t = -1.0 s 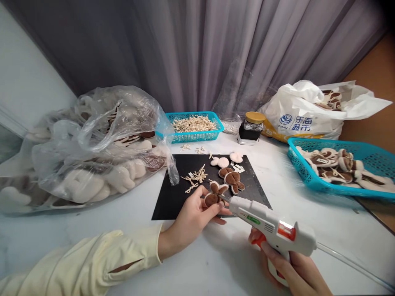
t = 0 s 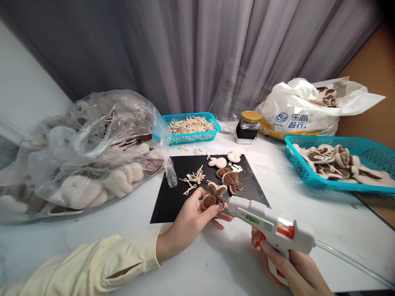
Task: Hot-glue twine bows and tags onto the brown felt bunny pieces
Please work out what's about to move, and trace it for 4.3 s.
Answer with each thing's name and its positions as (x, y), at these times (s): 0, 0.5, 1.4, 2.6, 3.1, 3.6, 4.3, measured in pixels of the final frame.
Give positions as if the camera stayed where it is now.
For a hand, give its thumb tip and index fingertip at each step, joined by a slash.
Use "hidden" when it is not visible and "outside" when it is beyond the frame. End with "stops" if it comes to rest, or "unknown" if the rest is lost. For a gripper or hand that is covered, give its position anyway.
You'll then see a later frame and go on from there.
white hot glue gun: (276, 230) (277, 230) (279, 228) (263, 178) (246, 174) stops
brown felt bunny: (214, 197) (214, 196) (215, 195) (209, 207) (211, 220) stops
left hand: (223, 203)/(220, 198) (224, 203)/(219, 200) (221, 202)/(219, 204) (216, 217)/(218, 209) (222, 236)/(225, 222) stops
right hand: (262, 241)/(254, 256) (261, 241)/(257, 260) (261, 243)/(254, 256) (266, 180)/(267, 168) (186, 187)/(187, 185) (193, 192)/(193, 195) (211, 185)/(205, 188)

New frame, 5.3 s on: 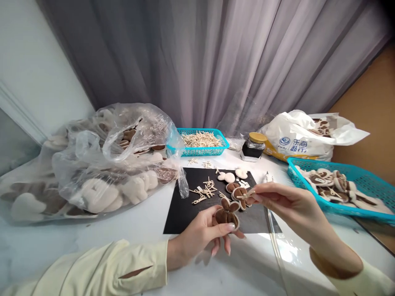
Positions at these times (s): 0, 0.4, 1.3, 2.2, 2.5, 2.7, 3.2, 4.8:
white hot glue gun: (269, 181) (269, 181) (269, 181) (269, 181) (269, 181) (269, 181) (269, 181) (324, 212)
brown felt bunny: (228, 215) (244, 225) (243, 226) (240, 230) (239, 229) (239, 228) (239, 227) (234, 203)
twine bow: (245, 197) (252, 211) (247, 220) (243, 225) (242, 224) (241, 223) (241, 221) (232, 200)
left hand: (237, 224)/(237, 221) (252, 235)/(254, 231) (253, 232)/(254, 227) (242, 214)/(242, 233) (241, 211)/(245, 234) (247, 225)/(247, 233) (249, 223)/(247, 230) (239, 212)/(239, 217)
right hand: (258, 200)/(253, 195) (275, 216)/(265, 219) (267, 230)/(253, 229) (266, 236)/(250, 240) (264, 235)/(249, 235) (265, 233)/(249, 236) (265, 234)/(249, 234) (315, 233)/(301, 227)

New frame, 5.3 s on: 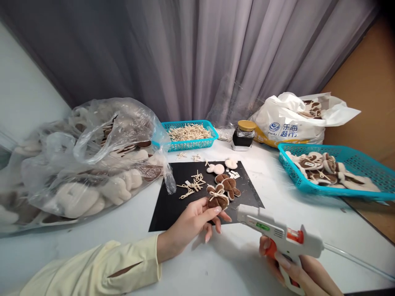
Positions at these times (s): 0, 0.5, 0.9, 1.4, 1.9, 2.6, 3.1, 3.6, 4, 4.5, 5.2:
white hot glue gun: (292, 217) (281, 236) (282, 235) (283, 234) (283, 233) (278, 225) (269, 190) (266, 187) stops
brown felt bunny: (217, 198) (218, 199) (218, 198) (217, 197) (217, 197) (220, 206) (210, 194) (210, 195) (211, 196) (215, 197) (222, 209)
twine bow: (216, 195) (217, 196) (216, 195) (216, 194) (216, 194) (219, 203) (209, 191) (210, 191) (210, 192) (214, 193) (220, 205)
small white label tag: hidden hidden hidden hidden hidden hidden hidden hidden (230, 172) (232, 211) (236, 216)
left hand: (224, 207)/(225, 210) (224, 209)/(225, 211) (224, 209)/(225, 210) (222, 207)/(224, 207) (222, 207)/(223, 201) (222, 213)/(225, 214) (214, 203)/(216, 204) (215, 204)/(215, 205) (215, 204)/(216, 205) (218, 208)/(226, 204) (223, 222)/(232, 221)

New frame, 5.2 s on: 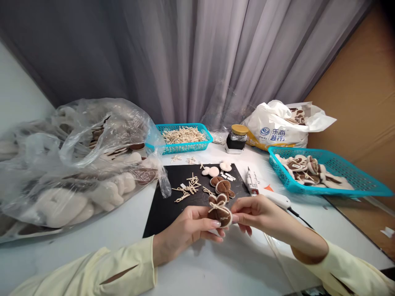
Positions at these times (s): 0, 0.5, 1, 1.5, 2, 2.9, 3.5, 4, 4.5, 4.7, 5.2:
brown felt bunny: (219, 211) (217, 205) (220, 206) (220, 207) (220, 207) (225, 208) stops
small white label tag: (233, 217) (237, 217) (225, 215) (225, 214) (224, 215) (225, 218) (225, 216) stops
left hand: (221, 224)/(229, 222) (221, 216)/(226, 215) (224, 218)/(230, 214) (225, 222)/(229, 214) (226, 214)/(228, 216) (226, 217)/(227, 220) (224, 216)/(225, 215) stops
right hand: (230, 217)/(232, 224) (239, 216)/(244, 221) (228, 214)/(233, 219) (230, 212)/(234, 216) (228, 214)/(233, 219) (228, 217)/(233, 207) (231, 217)/(233, 204) (230, 212)/(233, 202) (246, 201)/(246, 196) (274, 191)/(269, 188) (280, 203)/(266, 181)

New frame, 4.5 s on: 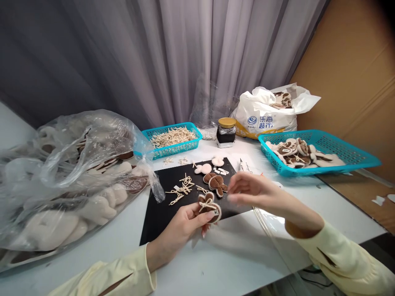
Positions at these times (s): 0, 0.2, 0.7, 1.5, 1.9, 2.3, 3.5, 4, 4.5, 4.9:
white hot glue gun: (250, 171) (250, 171) (253, 183) (258, 178) (253, 188) stops
brown felt bunny: (209, 208) (209, 208) (209, 209) (201, 200) (204, 204) (210, 216) (301, 149) stops
twine bow: (207, 205) (208, 205) (207, 205) (200, 195) (203, 199) (209, 212) hidden hidden hidden hidden
small white label tag: (215, 212) (215, 213) (215, 212) (203, 195) (209, 204) (217, 219) hidden hidden hidden hidden
left hand: (215, 212)/(218, 215) (214, 212)/(218, 215) (216, 214)/(217, 215) (198, 198)/(207, 205) (208, 207)/(212, 213) (219, 224)/(219, 225) (220, 237)/(216, 234) (219, 244)/(218, 244) (217, 244)/(220, 246) (217, 244)/(221, 247)
right hand: (233, 197)/(234, 192) (263, 181)/(259, 179) (273, 191)/(258, 172) (265, 189)/(256, 181) (264, 194)/(252, 179) (223, 214)/(224, 229) (228, 248)/(221, 238) (231, 237)/(210, 247) (227, 238)/(210, 248) (225, 237)/(212, 251)

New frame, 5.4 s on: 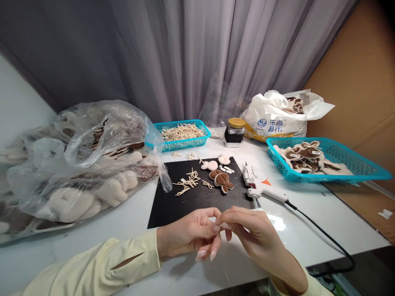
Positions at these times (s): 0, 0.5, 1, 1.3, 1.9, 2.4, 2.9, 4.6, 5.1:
brown felt bunny: (223, 181) (223, 181) (223, 181) (223, 181) (223, 181) (223, 181) (223, 181) (223, 181) (227, 171)
left hand: (223, 226)/(225, 232) (223, 230)/(225, 234) (224, 227)/(222, 228) (226, 220)/(219, 221) (227, 224)/(218, 226) (226, 224)/(221, 226) (226, 217)/(220, 222) (214, 189)/(225, 184) (227, 179)/(223, 182)
right hand: (229, 222)/(218, 232) (227, 226)/(218, 235) (219, 240)/(218, 233) (219, 232)/(225, 227) (219, 235)/(231, 235) (228, 237)/(236, 235) (228, 224)/(224, 228) unknown

